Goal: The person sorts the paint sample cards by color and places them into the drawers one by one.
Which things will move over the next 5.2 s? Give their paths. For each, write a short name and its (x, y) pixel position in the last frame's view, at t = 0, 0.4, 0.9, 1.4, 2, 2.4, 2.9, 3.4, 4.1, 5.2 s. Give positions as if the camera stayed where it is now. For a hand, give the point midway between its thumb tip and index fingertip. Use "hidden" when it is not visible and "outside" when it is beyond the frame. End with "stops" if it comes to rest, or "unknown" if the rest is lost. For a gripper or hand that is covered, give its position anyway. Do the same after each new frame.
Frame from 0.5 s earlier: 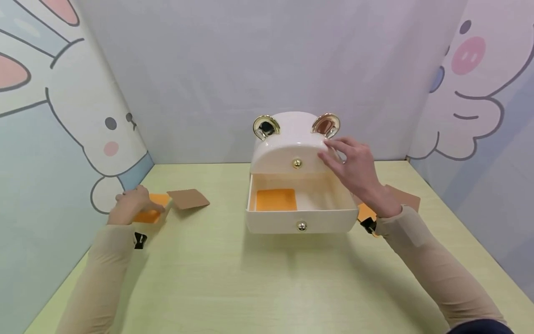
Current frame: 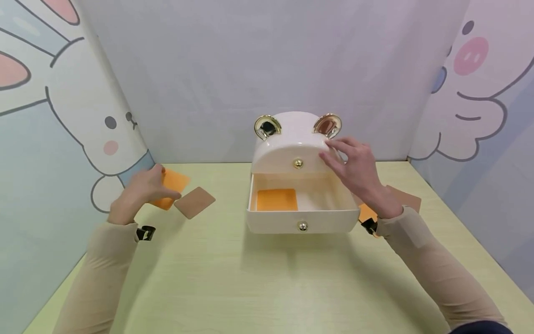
orange paint sample card: (169, 187) (204, 182) (259, 189) (282, 192) (289, 192) (291, 195) (286, 202) stops
orange paint sample card: (370, 215) (370, 215) (370, 215) (370, 215) (370, 215) (370, 215) (370, 215) (370, 215) (376, 215) (361, 180)
left hand: (167, 186) (204, 182) (258, 196) (283, 201) (290, 202) (292, 200) (282, 149) stops
right hand: (325, 148) (325, 148) (325, 148) (326, 149) (325, 149) (325, 148) (331, 146) (366, 190) (378, 227) (378, 189)

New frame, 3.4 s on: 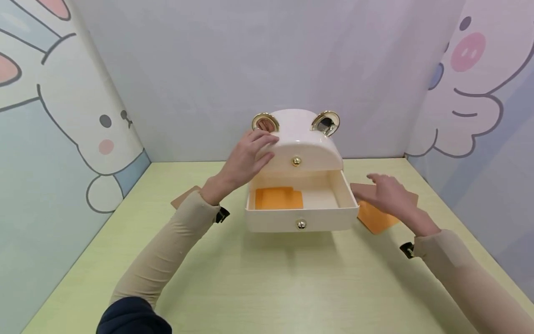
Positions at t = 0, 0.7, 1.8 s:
orange paint sample card: (377, 215) (375, 213) (361, 179)
right hand: (364, 188) (376, 224) (376, 186)

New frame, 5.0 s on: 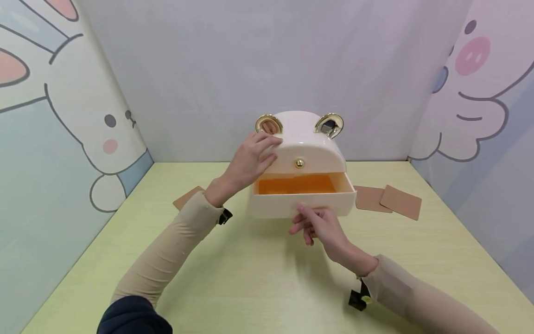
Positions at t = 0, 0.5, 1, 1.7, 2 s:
wide white drawer with gold knob: (303, 196) (302, 190) (300, 186) stops
right hand: (297, 217) (296, 207) (295, 199) (294, 198) (295, 214)

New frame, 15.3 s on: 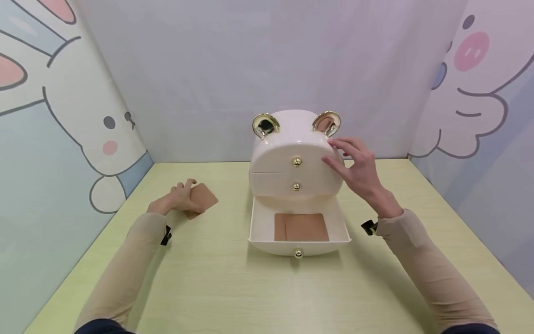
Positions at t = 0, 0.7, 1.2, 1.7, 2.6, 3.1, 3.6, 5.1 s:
brown paint sample card: (199, 200) (203, 197) (211, 194) (229, 198) (296, 211) stops
curved white drawer with gold knob: (299, 229) (299, 229) (299, 229) (299, 229) (299, 229) (299, 229) (298, 229) (295, 213)
left hand: (196, 197) (201, 197) (211, 197) (230, 205) (280, 222) (302, 266) (307, 260) (304, 230)

